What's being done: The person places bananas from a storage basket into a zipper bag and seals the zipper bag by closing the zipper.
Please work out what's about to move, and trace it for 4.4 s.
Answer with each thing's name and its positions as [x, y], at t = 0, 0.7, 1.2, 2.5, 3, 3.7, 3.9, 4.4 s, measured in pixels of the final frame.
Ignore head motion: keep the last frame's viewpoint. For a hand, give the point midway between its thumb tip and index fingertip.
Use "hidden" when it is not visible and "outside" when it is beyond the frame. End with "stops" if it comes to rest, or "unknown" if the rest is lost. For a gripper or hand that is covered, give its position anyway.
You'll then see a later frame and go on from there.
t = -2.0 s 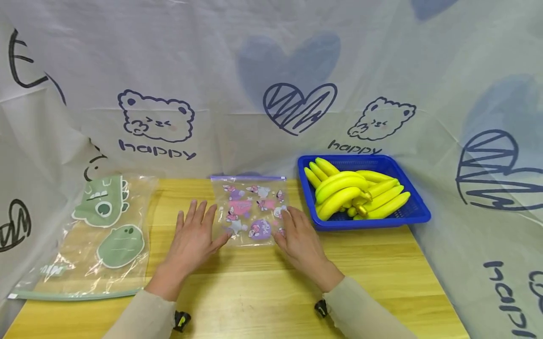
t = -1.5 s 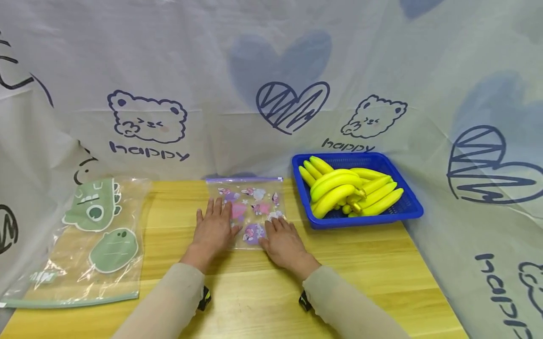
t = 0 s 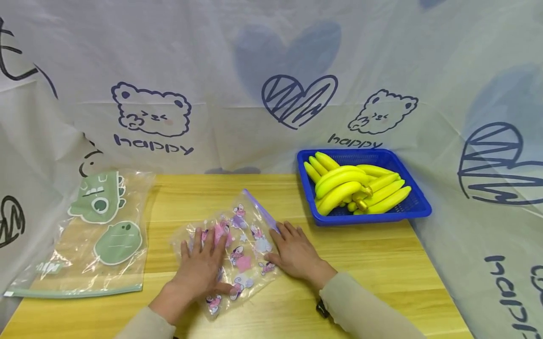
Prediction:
clear zipper bag with purple zip and pink cartoon prints: [234, 252] [229, 250] [233, 250] [240, 246] [244, 210] [243, 223] [244, 227] [239, 214]
left hand: [231, 256] [204, 246] [232, 240] [253, 218] [211, 198] [206, 215] [213, 206] [212, 192]
right hand: [267, 238] [265, 267] [273, 251] [273, 236] [288, 205] [287, 211] [282, 204] [280, 196]

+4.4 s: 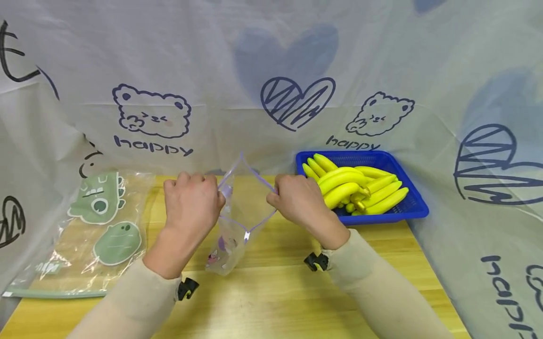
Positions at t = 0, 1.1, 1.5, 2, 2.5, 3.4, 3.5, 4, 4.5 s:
clear zipper bag with purple zip and pink cartoon prints: [238, 215] [246, 232] stops
bunch of yellow bananas: [340, 186] [340, 186] [340, 186] [340, 186] [332, 187] [325, 185] [325, 185] [325, 184] [322, 179]
left hand: [211, 192] [218, 205] [224, 205] [229, 205] [229, 206] stops
right hand: [278, 196] [286, 202] [279, 200] [291, 188] [340, 173] [325, 168] [326, 166] [329, 168] [321, 167]

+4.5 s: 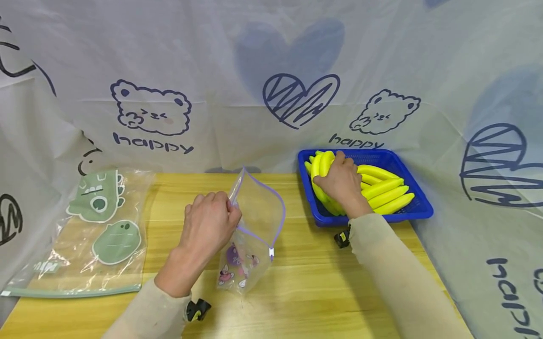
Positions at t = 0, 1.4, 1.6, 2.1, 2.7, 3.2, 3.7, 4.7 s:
clear zipper bag with purple zip and pink cartoon prints: [249, 233] [247, 232] [244, 233] [255, 235] [246, 226] [248, 207] [241, 207] [239, 195]
bunch of yellow bananas: [325, 179] [322, 177] [318, 176] [304, 190] [290, 233] [288, 221] [277, 220] [274, 209]
left hand: [230, 209] [228, 209] [227, 208] [239, 207] [241, 204] [250, 211] [246, 206] [252, 212]
right hand: [324, 166] [323, 179] [321, 178] [303, 186] [287, 224] [275, 209] [269, 214] [263, 190]

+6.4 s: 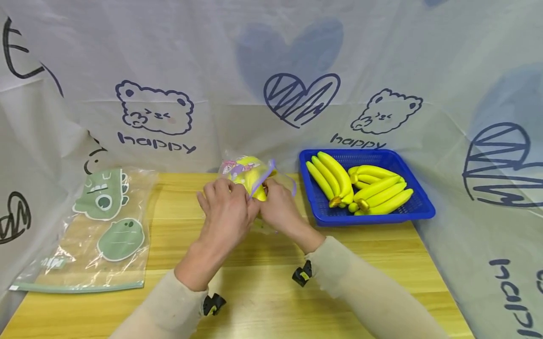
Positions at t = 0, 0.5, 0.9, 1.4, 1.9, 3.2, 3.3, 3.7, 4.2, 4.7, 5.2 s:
clear zipper bag with purple zip and pink cartoon prints: [253, 188] [256, 193] [253, 208] [251, 212] [256, 226] [260, 225] stops
bunch of yellow bananas: [252, 184] [255, 190] [253, 213] [255, 219] [261, 234] [260, 231] stops
left hand: [247, 203] [242, 203] [231, 199] [220, 200] [218, 207] [224, 205] [223, 205] [230, 201] stops
right hand: [257, 189] [254, 209] [275, 193] [272, 189] [273, 199] [284, 194] [284, 194] [285, 192] [316, 175] [336, 176] [335, 181]

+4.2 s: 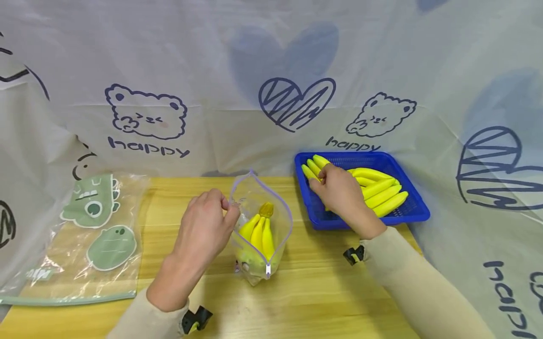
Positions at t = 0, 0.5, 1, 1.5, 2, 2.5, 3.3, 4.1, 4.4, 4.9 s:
clear zipper bag with purple zip and pink cartoon prints: [260, 230] [259, 230] [258, 230] [257, 230] [257, 230] [261, 230] [263, 232] [264, 247] stops
bunch of yellow bananas: [316, 169] [323, 180] [323, 181] [326, 186] [326, 191] [331, 185] [314, 188] [295, 229] [285, 226] [276, 227]
left hand: [229, 207] [229, 207] [228, 209] [228, 209] [228, 209] [231, 209] [235, 208] [246, 211] [248, 213] [246, 219]
right hand: [312, 179] [332, 179] [331, 183] [329, 186] [326, 188] [331, 178] [319, 177] [286, 208] [272, 204] [266, 203]

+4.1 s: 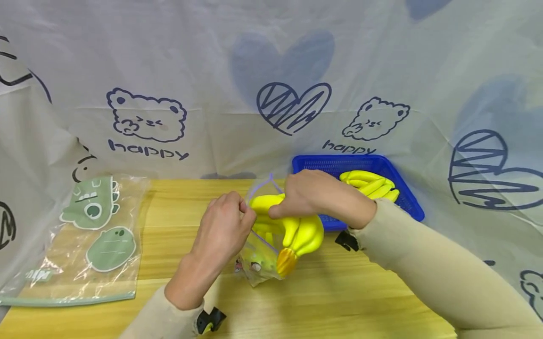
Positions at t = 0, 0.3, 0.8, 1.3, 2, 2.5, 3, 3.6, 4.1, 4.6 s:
clear zipper bag with purple zip and pink cartoon prints: [261, 247] [263, 246] [263, 245] [264, 245] [261, 237] [258, 233] [256, 226] [249, 233] [250, 234] [246, 231]
bunch of yellow bananas: [259, 254] [259, 254] [259, 254] [259, 254] [259, 254] [259, 254] [259, 254] [244, 253] [242, 254] [236, 249]
bunch of yellow bananas: [291, 226] [282, 224] [273, 226] [269, 224] [258, 222] [257, 218] [259, 218] [254, 222] [260, 225] [256, 219]
left hand: [244, 211] [246, 213] [244, 219] [241, 227] [236, 214] [229, 212] [232, 209] [212, 188] [215, 181] [208, 177]
right hand: [283, 209] [270, 205] [263, 204] [265, 200] [256, 206] [261, 201] [278, 196] [266, 191] [276, 206] [294, 229]

